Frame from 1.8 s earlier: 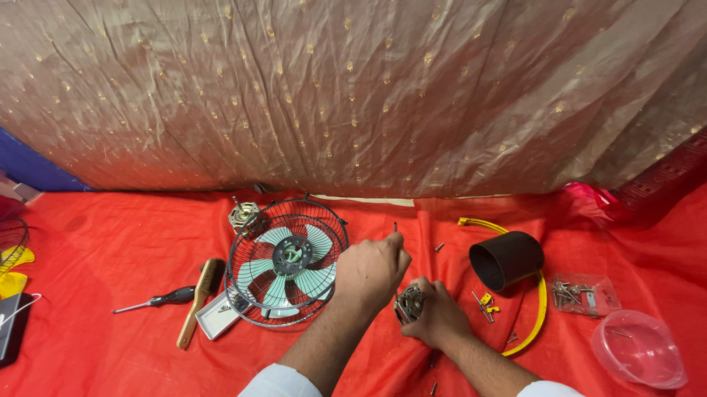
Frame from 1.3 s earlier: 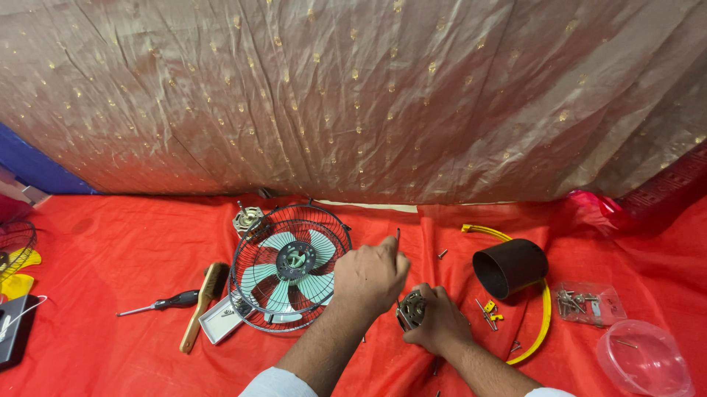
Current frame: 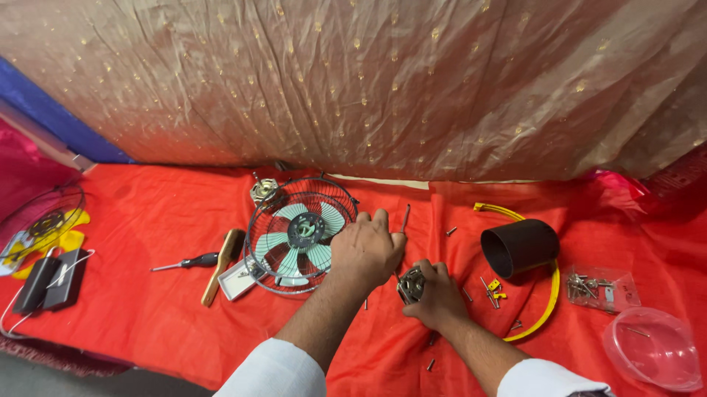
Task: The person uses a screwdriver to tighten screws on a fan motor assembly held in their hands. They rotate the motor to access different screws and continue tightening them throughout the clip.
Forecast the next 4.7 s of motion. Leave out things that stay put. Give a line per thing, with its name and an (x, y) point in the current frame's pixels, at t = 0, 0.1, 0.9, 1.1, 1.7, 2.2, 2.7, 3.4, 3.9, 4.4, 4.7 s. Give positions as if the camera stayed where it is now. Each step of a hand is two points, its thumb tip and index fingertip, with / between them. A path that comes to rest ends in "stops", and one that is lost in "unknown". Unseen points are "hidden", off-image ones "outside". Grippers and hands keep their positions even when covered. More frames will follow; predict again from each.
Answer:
metal fan motor: (412, 285) (409, 284) (433, 293) (437, 297) (433, 293) (428, 285) (426, 280) stops
left hand: (398, 231)/(379, 228) (398, 235)/(382, 236) (417, 244)/(405, 232) (428, 253)/(416, 246) (419, 240)/(407, 237) (405, 226)/(395, 230) (405, 235)/(392, 236) (409, 239)/(394, 230) (404, 234)/(387, 232) (410, 238)/(396, 231) (404, 230)/(390, 234)
right hand: (408, 310)/(418, 265) (406, 309)/(413, 267) (426, 317)/(438, 278) (426, 317)/(441, 280) (426, 319)/(439, 274) (420, 308)/(434, 266) (416, 300)/(430, 269) (411, 305)/(425, 266) stops

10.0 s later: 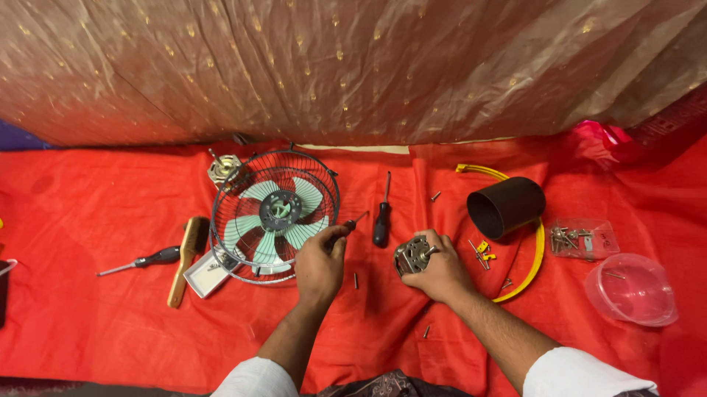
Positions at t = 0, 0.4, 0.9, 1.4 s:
metal fan motor: (413, 256) (419, 259) (429, 259) (424, 264)
left hand: (343, 239)/(342, 231) (353, 279)/(354, 258) (399, 241)/(383, 217) (427, 266)/(409, 227)
right hand: (406, 275)/(419, 235) (410, 276)/(424, 240) (448, 237)/(422, 240) (452, 236)/(414, 244)

